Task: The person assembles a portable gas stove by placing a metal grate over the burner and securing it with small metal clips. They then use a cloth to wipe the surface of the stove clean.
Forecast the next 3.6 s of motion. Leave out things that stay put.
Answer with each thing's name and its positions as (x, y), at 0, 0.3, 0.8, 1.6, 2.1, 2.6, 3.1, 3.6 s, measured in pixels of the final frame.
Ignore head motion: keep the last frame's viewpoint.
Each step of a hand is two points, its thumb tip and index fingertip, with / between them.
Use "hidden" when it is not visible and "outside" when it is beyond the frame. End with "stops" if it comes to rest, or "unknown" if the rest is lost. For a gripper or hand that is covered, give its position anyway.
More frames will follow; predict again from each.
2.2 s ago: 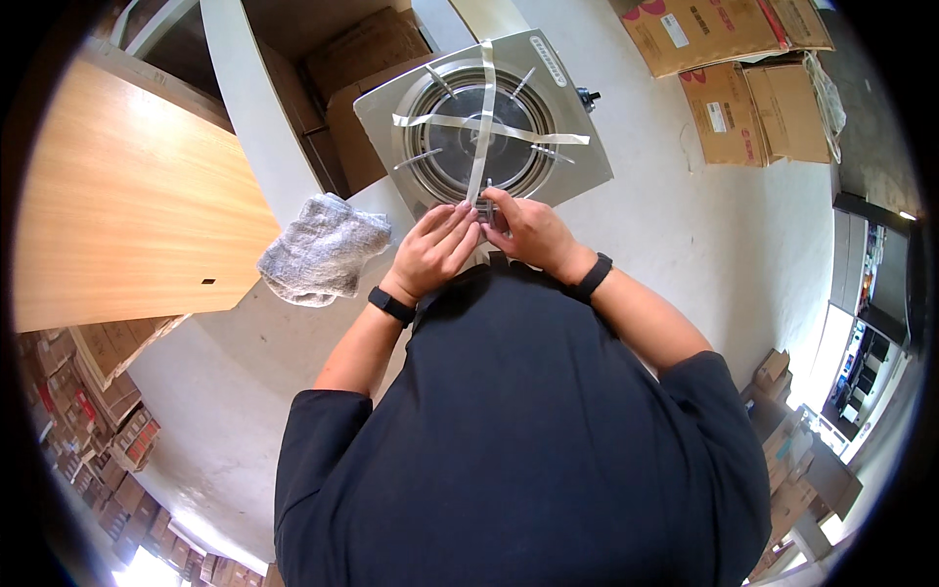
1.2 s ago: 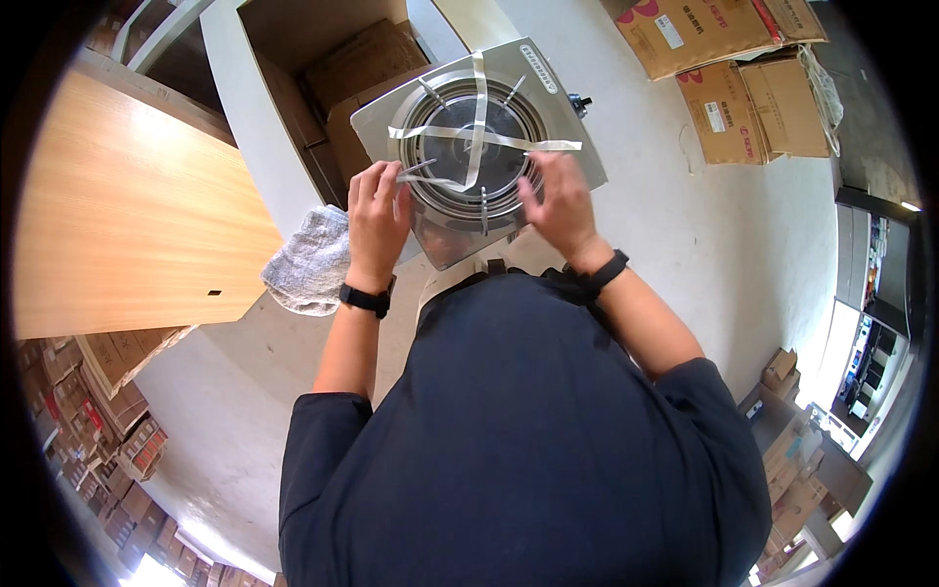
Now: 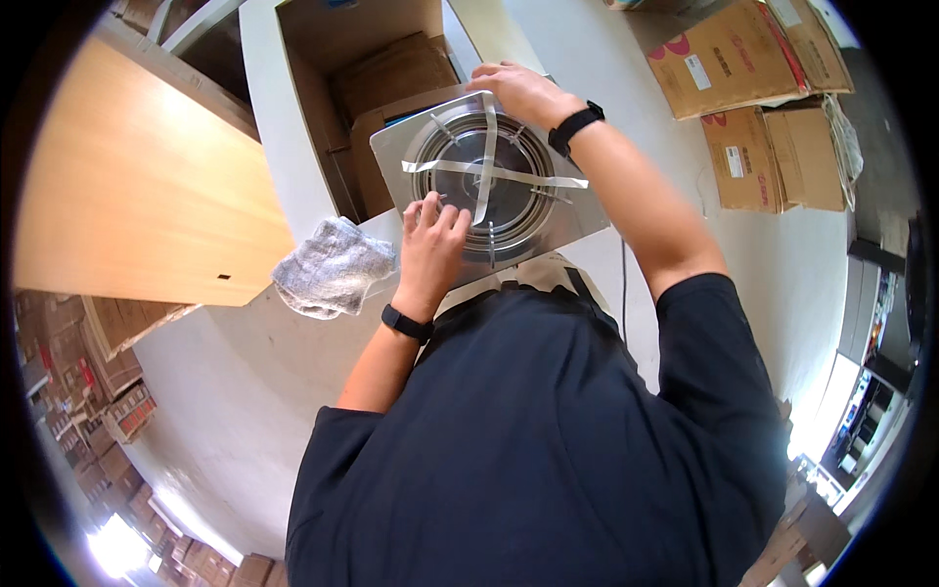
metal burner grate with crossed tape: (486, 172) (484, 174) (475, 180) (468, 185) (474, 179) stops
left hand: (465, 233)/(460, 218) (453, 260)/(455, 248) (428, 213)/(412, 204) (390, 164)/(388, 173) (391, 159)/(388, 166) (380, 174)/(368, 165) (398, 221)/(398, 207) (396, 211)/(394, 200)
right hand: (493, 92)/(473, 89) (488, 102)/(486, 101) (488, 103)/(485, 103) (538, 133)/(534, 120) (557, 191)/(559, 187) (563, 191)/(562, 183) (525, 127)/(511, 118) (526, 126)/(514, 120)

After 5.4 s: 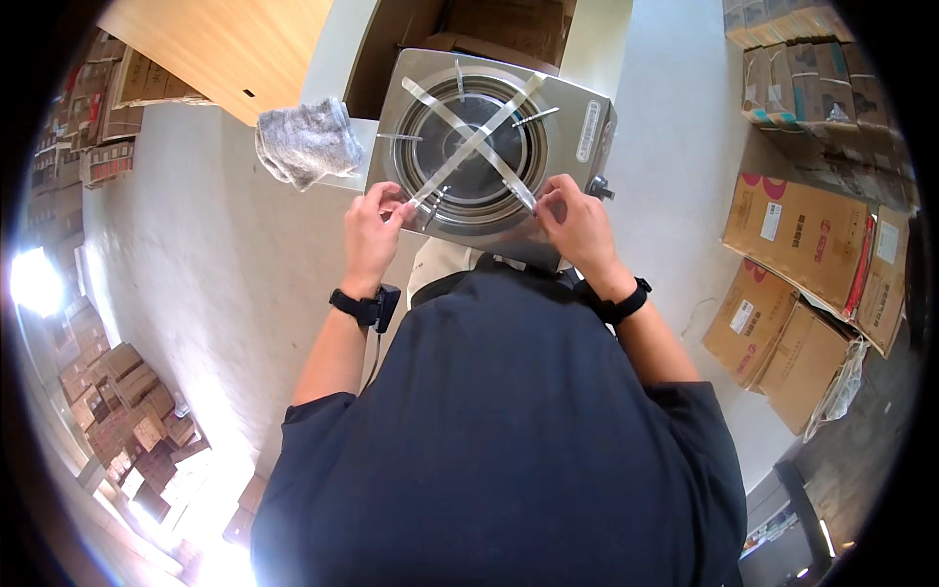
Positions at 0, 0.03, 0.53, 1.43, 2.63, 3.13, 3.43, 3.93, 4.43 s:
left hand: (409, 202)/(398, 189) (411, 202)/(400, 189) (408, 207)/(398, 203) (423, 196)/(445, 176) (414, 222)/(423, 194) (416, 219)/(427, 189) (418, 220)/(428, 190) (420, 220)/(429, 191) (412, 226)/(421, 197)
right hand: (540, 204)/(550, 192) (540, 202)/(550, 190) (547, 199)/(544, 189) (534, 183)/(497, 158) (543, 216)/(525, 184) (527, 191)/(527, 175) (529, 182)/(529, 174) (530, 187)/(523, 179) (546, 201)/(526, 186)

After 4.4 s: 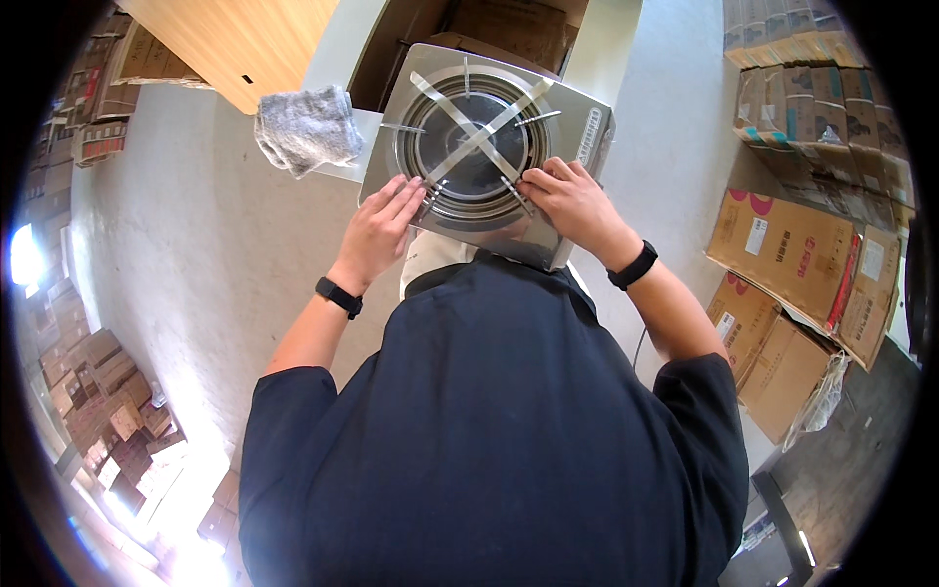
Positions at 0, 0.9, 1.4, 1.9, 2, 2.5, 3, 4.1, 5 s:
metal burner grate with crossed tape: (480, 138) (479, 138) (476, 138) (477, 138) (478, 138) (489, 143) (493, 144) (495, 148) (498, 150)
left hand: (407, 220)/(419, 192) (405, 198)/(413, 193) (405, 201)/(409, 197) (411, 145)/(418, 137) (420, 105)/(420, 92) (449, 97)/(448, 70) (446, 88)/(442, 72) (447, 97)/(447, 102) (454, 98)/(452, 91)
right hand: (541, 203)/(523, 187) (541, 201)/(529, 194) (540, 199)/(523, 190) (542, 134)/(542, 121) (541, 108)/(549, 90) (532, 108)/(544, 88) (539, 104)/(552, 90) (544, 107)/(546, 111) (542, 112)/(548, 109)

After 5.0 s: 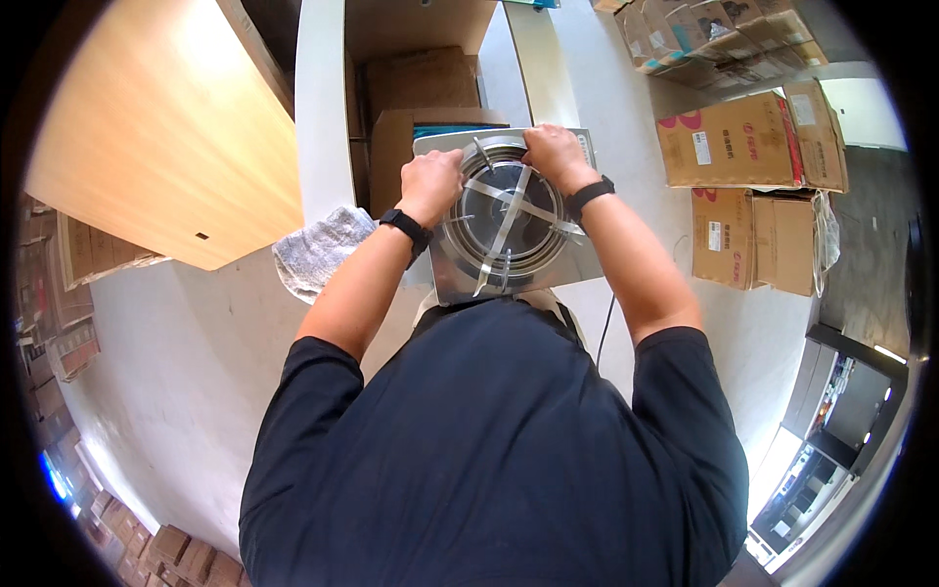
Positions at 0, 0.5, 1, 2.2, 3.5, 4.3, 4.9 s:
gray cleaning cloth: (318, 251) (318, 251) (318, 251) (318, 251) (318, 251) (337, 279) (776, 296)
left hand: (460, 175)/(454, 168) (454, 173)/(451, 170) (361, 289)/(357, 274) (504, 351)/(490, 340) (450, 337)/(441, 342) (439, 338)/(439, 337) (464, 320)/(450, 326)
right hand: (529, 154)/(532, 149) (527, 148)/(530, 145) (625, 210)/(623, 202) (614, 388)/(611, 387) (375, 295)/(335, 270) (355, 290)/(333, 281) (658, 445)/(672, 420)

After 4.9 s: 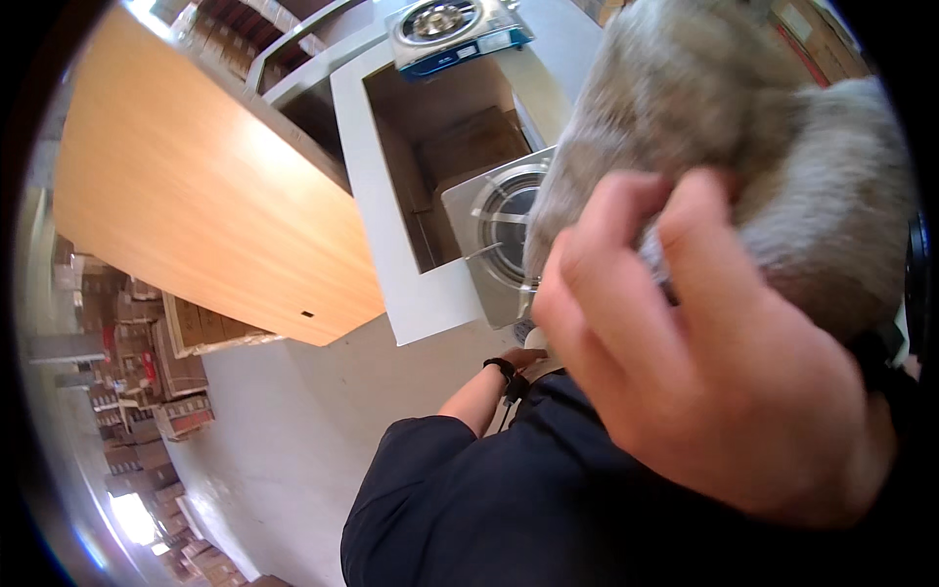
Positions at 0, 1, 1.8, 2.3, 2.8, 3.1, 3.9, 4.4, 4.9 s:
gray cleaning cloth: (712, 161) (873, 178) (857, 115) hidden hidden hidden hidden hidden hidden
left hand: (549, 354)/(539, 362) (809, 207)/(804, 193) (845, 102)/(847, 103) unknown
right hand: (606, 392)/(606, 351) (881, 189)/(878, 176) (877, 142)/(873, 129) unknown

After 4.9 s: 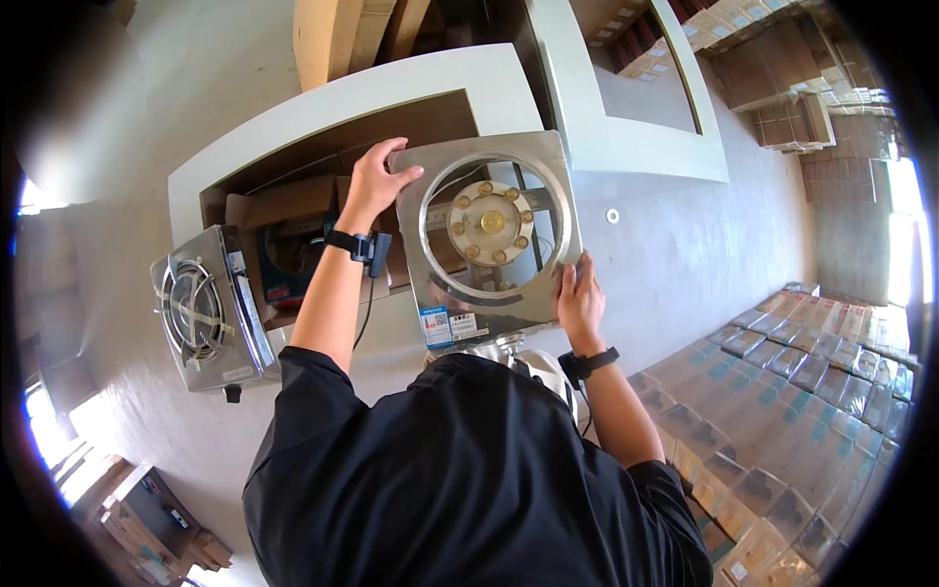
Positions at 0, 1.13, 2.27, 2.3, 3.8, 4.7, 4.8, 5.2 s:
gray cleaning cloth: hidden hidden outside outside (606, 377) (560, 306) (539, 288) (517, 301)
left hand: (421, 171)/(404, 139) (474, 249)/(472, 228) (541, 525)/(538, 520) (540, 528)/(539, 523) (608, 384)/(601, 355) (438, 354)/(427, 339) (423, 337)/(400, 316) (466, 338)/(414, 272)
right hand: (567, 267)/(582, 253) (542, 463)/(561, 462) outside outside (610, 419)/(628, 376) (579, 308)/(562, 287) (551, 286)/(553, 258) (517, 320)/(538, 264)

